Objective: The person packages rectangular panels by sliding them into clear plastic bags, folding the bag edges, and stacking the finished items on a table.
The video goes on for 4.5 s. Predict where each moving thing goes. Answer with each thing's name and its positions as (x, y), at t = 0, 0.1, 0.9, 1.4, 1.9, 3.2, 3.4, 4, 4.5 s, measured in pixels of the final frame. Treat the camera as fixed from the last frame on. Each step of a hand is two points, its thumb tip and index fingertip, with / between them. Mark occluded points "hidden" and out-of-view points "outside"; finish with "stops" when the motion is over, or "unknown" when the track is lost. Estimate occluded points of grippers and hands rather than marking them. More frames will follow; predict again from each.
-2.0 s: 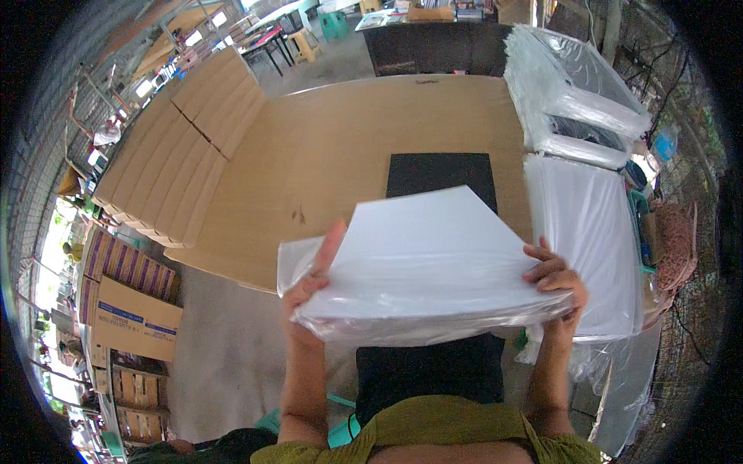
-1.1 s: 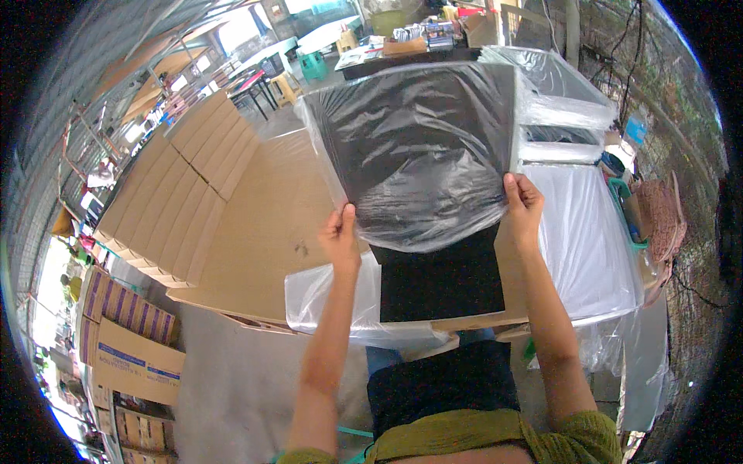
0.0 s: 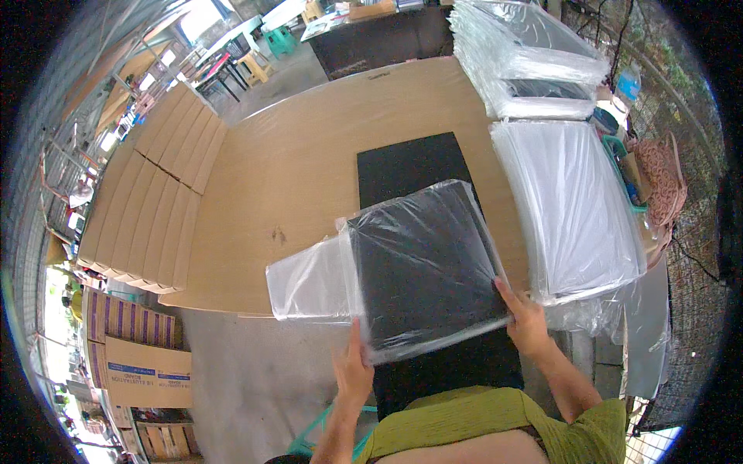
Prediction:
black and white panel: (427, 284) (433, 290) (453, 264) (583, 189) (585, 204) (563, 208) stops
clear plastic bag: (424, 269) (430, 282) (453, 264) (583, 192) (585, 206) (563, 208) stops
clear plastic bag: (310, 282) (310, 282) (310, 282) (310, 282) (310, 282) (325, 289) (325, 290) (304, 284) (332, 268)
left hand: (360, 355)/(356, 322) (369, 379)/(365, 350) (396, 388)/(392, 380) (550, 305)/(546, 299) (552, 303)/(561, 295) (350, 237)/(337, 228) (353, 240)/(343, 233) (304, 206)/(296, 204) (283, 252)/(279, 247)
right hand: (517, 314)/(502, 279) (519, 341)/(507, 308) (533, 364)/(524, 348) (649, 282)/(649, 264) (642, 276)/(642, 264) (377, 312)/(364, 298) (383, 316)/(367, 300) (352, 358)/(360, 337) (366, 268)/(373, 259)

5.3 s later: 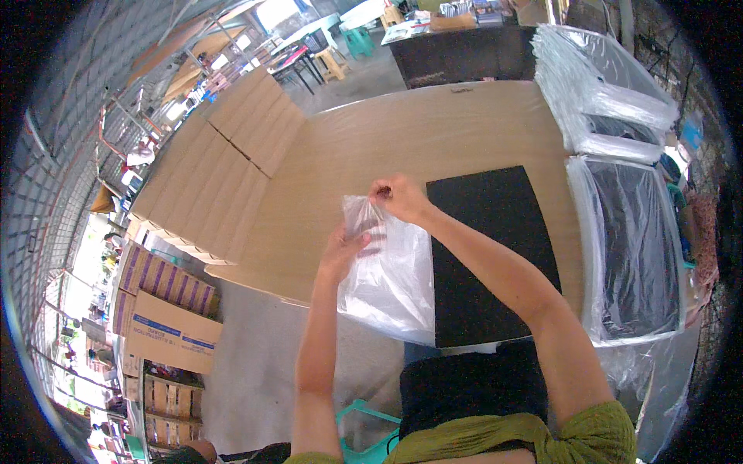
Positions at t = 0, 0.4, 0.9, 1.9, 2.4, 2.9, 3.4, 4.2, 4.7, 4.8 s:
black and white panel: (493, 249) (493, 249) (493, 249) (493, 249) (493, 249) (493, 249) (493, 249) (492, 289) (499, 192) (501, 186)
clear plastic bag: (387, 267) (392, 262) (388, 267) (377, 261) (414, 253) (452, 315) (493, 328) (491, 354) (489, 152) (501, 145)
left hand: (374, 239)/(369, 218) (363, 235)/(353, 221) (369, 202)/(349, 180) (318, 235)/(325, 231) (350, 269)/(363, 251) (372, 294)/(394, 272) (435, 328)/(426, 310) (418, 352)/(419, 300) (317, 186)/(278, 119) (365, 151)/(296, 96)
right hand: (374, 199)/(373, 193) (389, 191)/(388, 188) (384, 197)/(383, 194) (435, 210)/(422, 218) (485, 218)/(467, 223) (553, 343)/(535, 332) (567, 311)/(567, 297) (585, 332)/(580, 316) (648, 141)/(640, 143) (646, 118)/(630, 120)

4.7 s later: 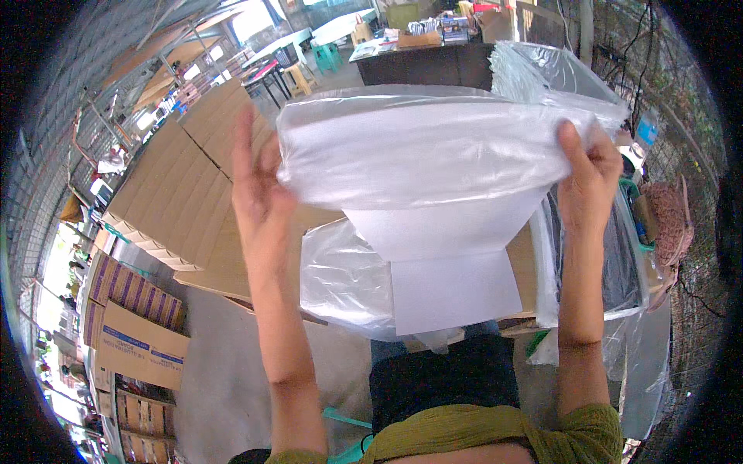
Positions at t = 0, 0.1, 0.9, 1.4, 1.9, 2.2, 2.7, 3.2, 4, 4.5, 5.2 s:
black and white panel: (435, 180) (439, 177) (435, 168) (437, 211) (443, 301) (450, 298) (503, 254) (588, 235) (575, 232) stops
clear plastic bag: (427, 148) (439, 143) (432, 166) (433, 189) (443, 300) (449, 303) (500, 257) (586, 238) (575, 232) stops
clear plastic bag: (345, 278) (345, 278) (345, 278) (345, 278) (345, 278) (345, 278) (345, 278) (345, 278) (345, 278) (342, 276) (327, 257)
left hand: (284, 166)/(255, 118) (321, 144)/(269, 101) (349, 153)/(296, 116) (388, 283)/(361, 241) (358, 383)/(356, 354) (368, 410)/(367, 388) (412, 355)/(418, 345) (545, 319)/(561, 303) (416, 280)/(412, 259) (312, 240)/(306, 232) (316, 224)/(293, 192)
right hand: (567, 123)/(562, 127) (565, 105)/(553, 110) (547, 137)/(537, 142) (503, 245)/(526, 195) (526, 359)/(510, 331) (529, 401)/(517, 375) (584, 338)/(578, 324) (645, 310)/(640, 302) (658, 305)/(663, 289) (484, 248)/(471, 236) (328, 217)/(325, 211)

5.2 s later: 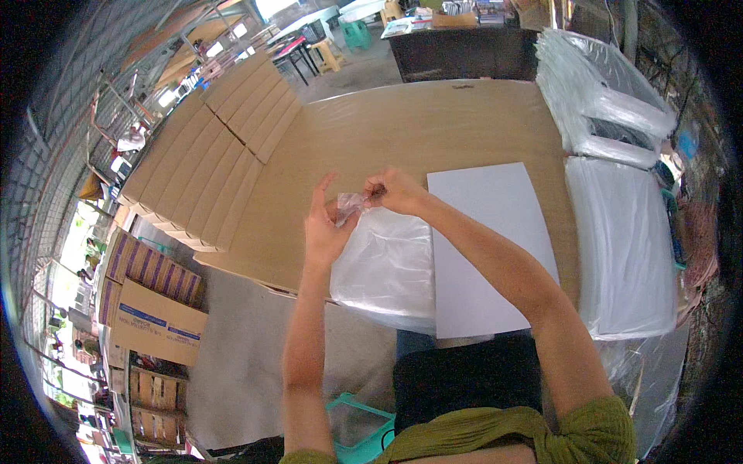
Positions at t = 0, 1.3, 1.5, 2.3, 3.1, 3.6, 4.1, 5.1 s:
black and white panel: (493, 244) (493, 244) (493, 244) (493, 244) (494, 249) (493, 278) (487, 180) (490, 213)
clear plastic bag: (383, 261) (421, 233) (397, 262) (484, 305) (494, 333) (499, 350) (488, 171) (486, 175)
left hand: (358, 213)/(334, 175) (347, 247)/(363, 249) (323, 238)/(363, 238) (384, 305)/(404, 295) (437, 345)/(432, 315) (432, 353)/(425, 304) (305, 175)/(277, 119) (426, 260)/(404, 216)
right hand: (370, 204)/(367, 197) (471, 164)/(448, 172) (480, 253)/(462, 254) (571, 297)/(560, 288) (567, 312)/(570, 295) (577, 331)/(573, 312) (636, 161)/(639, 141) (564, 238)/(582, 196)

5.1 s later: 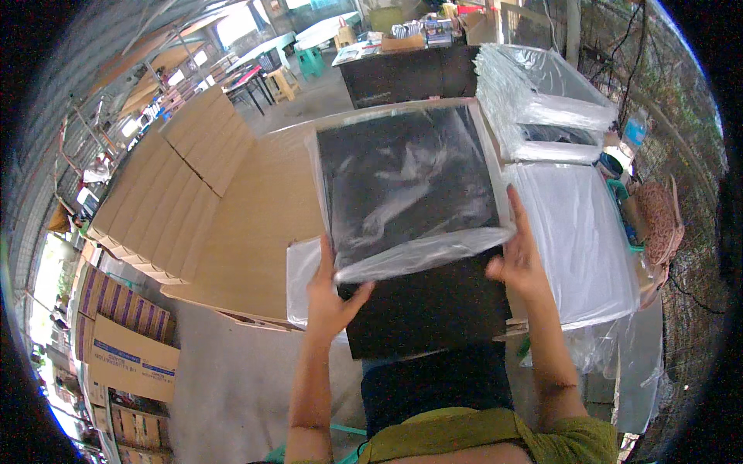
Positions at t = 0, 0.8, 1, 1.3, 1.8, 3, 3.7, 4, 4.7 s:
black and white panel: (418, 226) (425, 317) (426, 319) (424, 320) (529, 241) (583, 241) (563, 241) stops
clear plastic bag: (409, 191) (425, 314) (427, 320) (424, 320) (528, 241) (582, 243) (563, 241) stops
clear plastic bag: (302, 278) (302, 278) (302, 278) (302, 278) (302, 278) (302, 278) (330, 289) (328, 286) (323, 278)
left hand: (360, 275)/(335, 237) (352, 404)/(347, 379) (355, 424)/(350, 396) (368, 436)/(363, 414) (454, 347)/(455, 349) (549, 333)/(559, 321) (292, 263)/(288, 258) (293, 259)/(290, 255) (303, 238)/(287, 214)
right hand: (490, 240)/(506, 199) (510, 394)/(500, 376) (502, 413)/(503, 392) (507, 406)/(505, 393) (612, 318)/(608, 313) (636, 307)/(640, 302) (639, 279)/(642, 266) (517, 245)/(522, 233) (318, 235)/(319, 225)

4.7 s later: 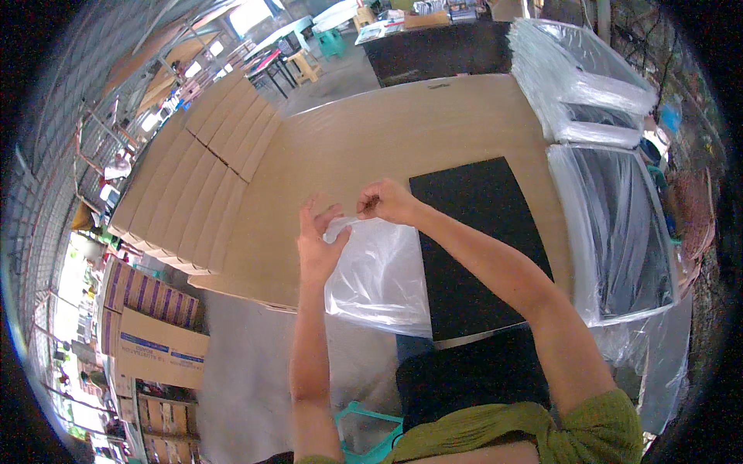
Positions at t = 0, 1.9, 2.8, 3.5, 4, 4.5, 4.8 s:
black and white panel: (478, 246) (478, 246) (478, 246) (478, 246) (480, 243) (480, 254) (472, 277)
clear plastic bag: (377, 273) (373, 274) (419, 313) (450, 310) (485, 328) (487, 330) (478, 329)
left hand: (346, 224)/(327, 198) (332, 229)/(344, 241) (332, 300)/(351, 283) (340, 273)/(367, 283) (426, 338)/(422, 311) (420, 340)/(411, 306) (394, 342)/(400, 279)
right hand: (361, 220)/(361, 209) (399, 248)/(404, 264) (508, 289)/(482, 285) (562, 318)/(544, 316) (557, 295)/(562, 277) (566, 301)/(564, 288) (586, 288)/(584, 279)

